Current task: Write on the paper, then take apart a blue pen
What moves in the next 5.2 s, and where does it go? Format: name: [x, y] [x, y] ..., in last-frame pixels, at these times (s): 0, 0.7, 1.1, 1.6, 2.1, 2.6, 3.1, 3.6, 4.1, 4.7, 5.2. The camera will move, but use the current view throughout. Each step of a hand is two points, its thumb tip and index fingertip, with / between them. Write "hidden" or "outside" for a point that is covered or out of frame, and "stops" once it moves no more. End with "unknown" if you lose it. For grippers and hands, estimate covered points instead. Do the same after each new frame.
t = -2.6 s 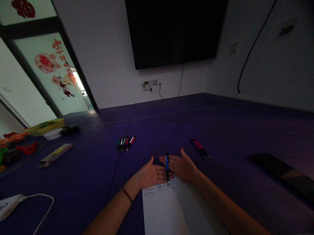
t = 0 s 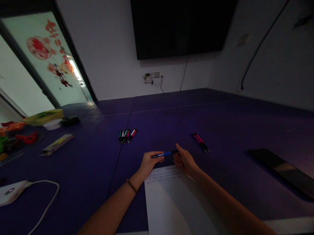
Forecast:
blue pen barrel: [161, 155] [162, 153] [159, 151] [156, 148] [156, 148] [156, 148] [156, 148] [156, 148] [155, 148] [154, 146] [150, 145]
black pen grip section: [174, 152] [172, 151] [172, 149] [168, 148] [167, 148] [168, 149] [168, 149] [169, 149] [169, 149] [170, 148] [171, 147]
left hand: [164, 157]/[163, 153] [159, 151]/[160, 153] [159, 152]/[158, 149] [153, 147]/[152, 148] [153, 148]/[150, 150] [152, 148]/[150, 150] [152, 148]/[150, 150] [152, 148]/[150, 150] [152, 148]/[150, 150] [150, 147]/[149, 149] [147, 146]/[145, 148]
right hand: [176, 144]/[182, 159] [173, 147]/[178, 158] [175, 144]/[177, 157] [173, 147]/[171, 149] [172, 149]/[173, 148] [172, 150]/[173, 148] [172, 149]/[173, 150] [173, 149]/[174, 147] [173, 149]/[175, 148] [175, 148]/[176, 147] [176, 148]/[178, 147]

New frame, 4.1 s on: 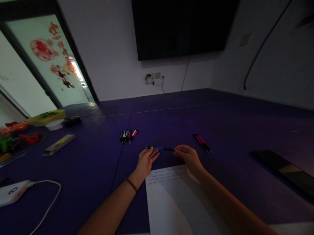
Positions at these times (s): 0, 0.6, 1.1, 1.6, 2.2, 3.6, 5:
blue pen barrel: [156, 148] [155, 147] [151, 145] [156, 148] [162, 150] hidden [166, 150]
black pen grip section: [170, 149] [171, 148] [172, 148] [176, 146] [173, 148] [178, 143] [171, 154]
thin pen ink refill: hidden hidden [163, 146] [166, 144] [166, 145] [170, 138] [154, 144]
left hand: [153, 148]/[151, 150] [152, 148]/[150, 150] [148, 147]/[146, 149] [157, 147]/[155, 149] [161, 146]/[160, 143] [172, 155]/[174, 158] [154, 141]/[153, 145]
right hand: [175, 150]/[176, 148] [176, 149]/[177, 147] [178, 149]/[179, 147] [180, 148]/[183, 147] [176, 149]/[180, 148] [182, 146]/[185, 146] [168, 156]/[171, 160]

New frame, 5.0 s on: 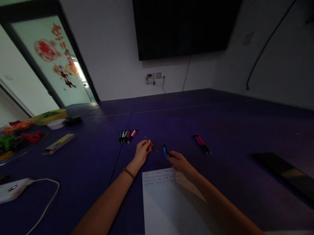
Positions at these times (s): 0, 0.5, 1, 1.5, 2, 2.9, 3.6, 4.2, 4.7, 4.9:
black pen grip section: [169, 155] [160, 147] [162, 149] [162, 150] [169, 144] [169, 147] [149, 162] [153, 162] [150, 162] [149, 164]
thin pen ink refill: [152, 145] [151, 144] [151, 148] hidden hidden [160, 150] stops
left hand: [152, 141]/[152, 146] [154, 143]/[154, 147] [151, 144]/[151, 150] [157, 151]/[157, 153] [162, 149]/[161, 153] [158, 152]/[157, 157] [147, 160]/[147, 159] [150, 164]/[150, 162] [147, 162]/[143, 171] [147, 160]/[142, 169]
right hand: [166, 157]/[169, 161] [158, 151]/[159, 154] [161, 150]/[162, 152] [162, 150]/[164, 153] [166, 144]/[166, 147] [167, 150]/[171, 151] [150, 161]/[153, 170] [155, 154]/[162, 167] [154, 157]/[160, 169] [152, 161]/[159, 170]

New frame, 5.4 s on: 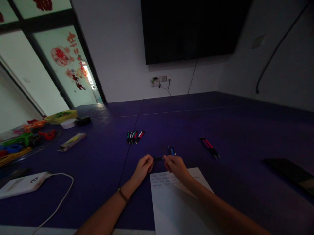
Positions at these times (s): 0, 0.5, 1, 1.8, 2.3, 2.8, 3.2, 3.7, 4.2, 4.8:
black pen grip section: [158, 159] [157, 158] [158, 158] [156, 158] [158, 164] [168, 152] [177, 152] stops
left hand: [154, 158]/[152, 165] [155, 159]/[153, 164] [154, 158]/[154, 161] [150, 155]/[150, 156] [157, 161]/[156, 166] [157, 160]/[158, 160] [157, 161]/[159, 160] [157, 161]/[159, 160] [157, 160]/[158, 161] [168, 155]/[169, 147]
right hand: [163, 155]/[166, 166] [162, 157]/[163, 160] [165, 158]/[166, 158] [162, 161]/[163, 161] [159, 166]/[162, 165] [168, 157]/[170, 156] [178, 156]/[180, 156] [179, 153]/[181, 156] [183, 154]/[179, 151] [180, 152]/[177, 152]

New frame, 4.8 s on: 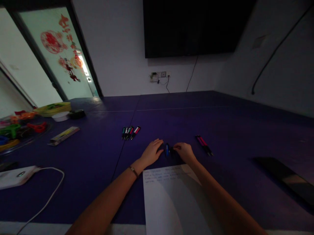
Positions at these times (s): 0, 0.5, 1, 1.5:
left hand: [162, 151]/[164, 143] [165, 153]/[166, 145] [167, 157]/[167, 145] [168, 157]/[168, 147]

